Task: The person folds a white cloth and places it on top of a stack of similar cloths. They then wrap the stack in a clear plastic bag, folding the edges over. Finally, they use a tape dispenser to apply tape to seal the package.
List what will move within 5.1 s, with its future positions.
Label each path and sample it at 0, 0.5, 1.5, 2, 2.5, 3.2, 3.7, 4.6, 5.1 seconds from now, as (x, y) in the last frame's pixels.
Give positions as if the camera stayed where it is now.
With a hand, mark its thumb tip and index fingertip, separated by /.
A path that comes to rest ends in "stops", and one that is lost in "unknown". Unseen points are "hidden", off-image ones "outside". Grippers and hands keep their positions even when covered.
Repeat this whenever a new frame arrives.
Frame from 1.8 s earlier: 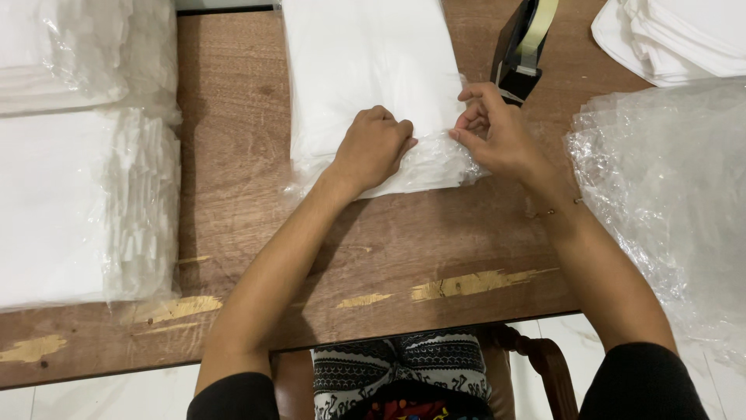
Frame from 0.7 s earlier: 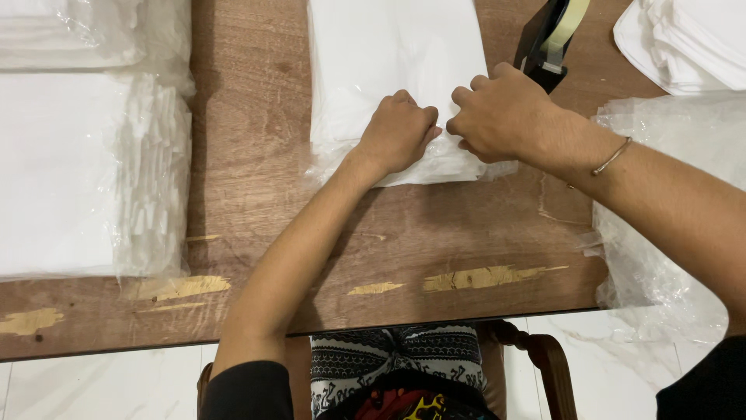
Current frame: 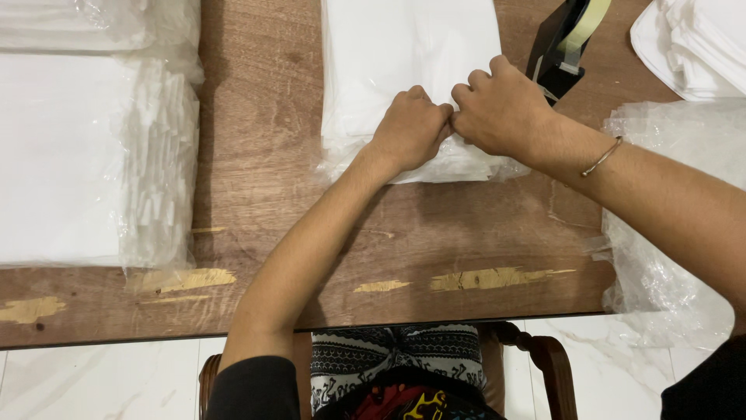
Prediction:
left hand: (453, 122)/(436, 131) (454, 129)/(437, 128) (454, 125)/(437, 129) (453, 124)/(437, 129) (474, 136)/(474, 95) (468, 154)/(470, 106) (484, 138)/(480, 87) (548, 85)/(563, 44) (547, 81)/(573, 45)
right hand: (472, 121)/(479, 117) (471, 129)/(472, 101) (475, 93)/(473, 98) (468, 95)/(475, 94) (478, 90)/(494, 99) (466, 149)/(473, 110) (544, 100)/(552, 82) (584, 62)/(585, 57) (571, 106)/(572, 106)

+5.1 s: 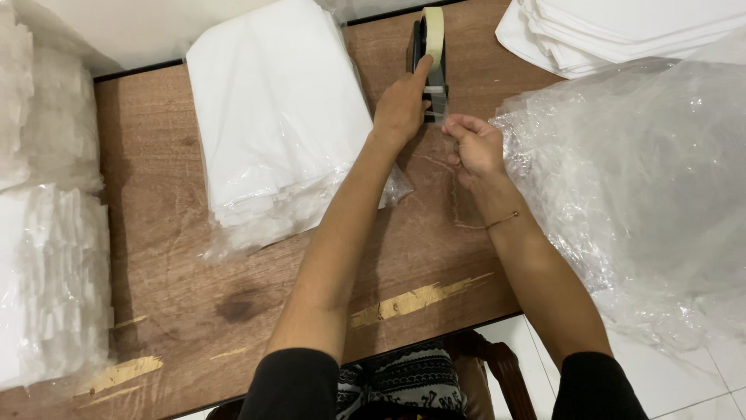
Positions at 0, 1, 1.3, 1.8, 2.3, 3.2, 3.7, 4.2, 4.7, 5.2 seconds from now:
strip of clear tape: (441, 113) (434, 128) (434, 135) (435, 141) (380, 191) (339, 220) hidden hidden hidden hidden
left hand: (423, 102)/(431, 66) (419, 102)/(434, 68) (416, 104)/(432, 70) (417, 104)/(431, 64) (373, 194)/(362, 170) (263, 236)/(239, 205) (252, 221)/(246, 221) (244, 212)/(249, 210) (253, 206)/(251, 208) (246, 200)/(244, 204)
right hand: (446, 121)/(448, 120) (432, 137)/(433, 139) (434, 138)/(434, 147) (432, 150)/(432, 155) (381, 189)/(383, 186) (333, 222)/(332, 212) (276, 221)/(251, 181) (258, 208)/(239, 194) (265, 200)/(248, 172) (264, 221)/(264, 208)

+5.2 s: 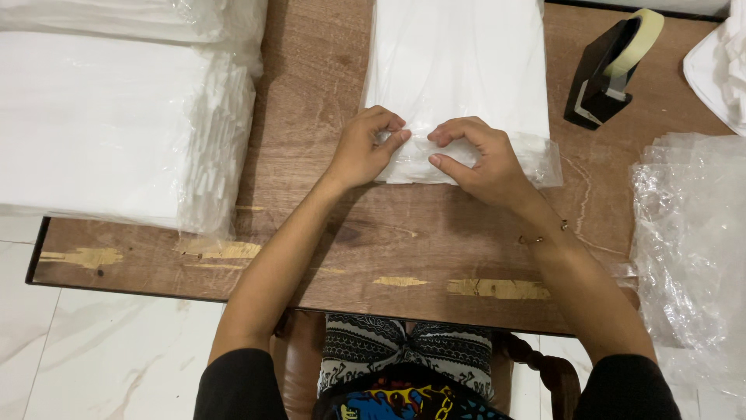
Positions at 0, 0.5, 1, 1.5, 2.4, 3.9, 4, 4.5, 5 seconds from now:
right hand: (431, 159)/(438, 147) (423, 169)/(428, 156) (422, 153)/(425, 139) (425, 142)/(433, 128) (422, 109)/(427, 114) (435, 95)/(441, 99) (440, 93)/(445, 97) (428, 112)/(438, 100) (409, 140)/(422, 110)

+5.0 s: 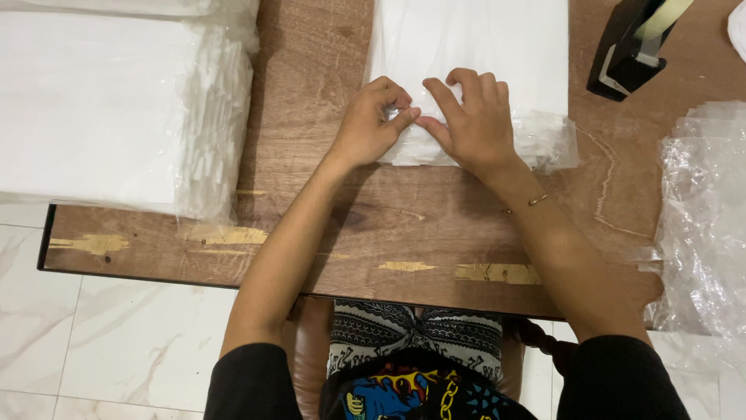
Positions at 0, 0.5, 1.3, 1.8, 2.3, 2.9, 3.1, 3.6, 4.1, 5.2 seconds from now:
right hand: (415, 117)/(430, 83) (425, 122)/(433, 97) (423, 129)/(433, 98) (425, 132)/(432, 99) (421, 134)/(433, 101) (425, 132)/(433, 102) (431, 136)/(434, 104) (426, 137)/(434, 103) (429, 141)/(432, 102) (437, 133)/(433, 96)

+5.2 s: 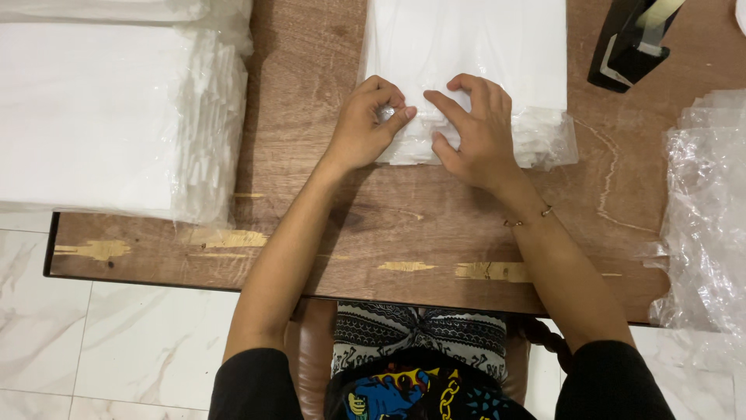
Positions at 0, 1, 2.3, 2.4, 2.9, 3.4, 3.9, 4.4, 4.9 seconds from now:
stack of white cloths in clear plastic: (465, 45) (465, 45) (458, 84) (458, 79) (452, 87) (453, 91) (454, 89) (459, 84) (407, 185)
left hand: (414, 110)/(405, 113) (385, 85)/(365, 60) outside outside outside outside outside (368, 55)/(362, 43) (339, 211)/(303, 168)
right hand: (433, 133)/(428, 95) (577, 69)/(592, 43) (558, 1)/outside outside (480, 20)/outside (565, 2)/outside (535, 28)/(547, 7) (581, 87)/(554, 61) (486, 207)/(490, 141)

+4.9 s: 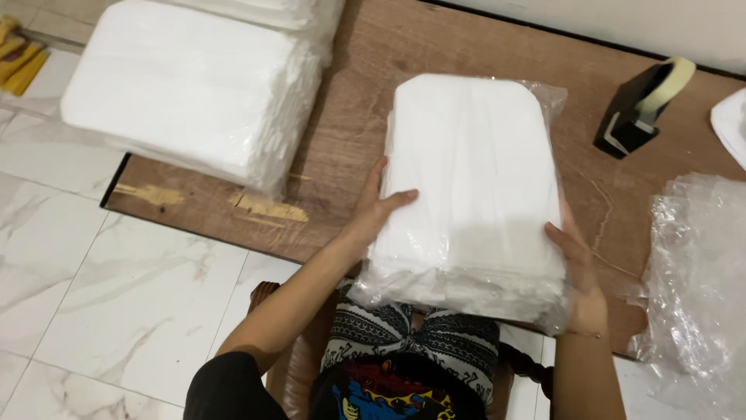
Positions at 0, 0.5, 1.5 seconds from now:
stack of white cloths in clear plastic: (469, 192) (280, 58) (154, 46)
left hand: (416, 191)/(382, 157) (197, 169)/(96, 102) (107, 52)/(11, 13)
right hand: (540, 220)/(549, 173) (427, 63)/outside (200, 30)/outside

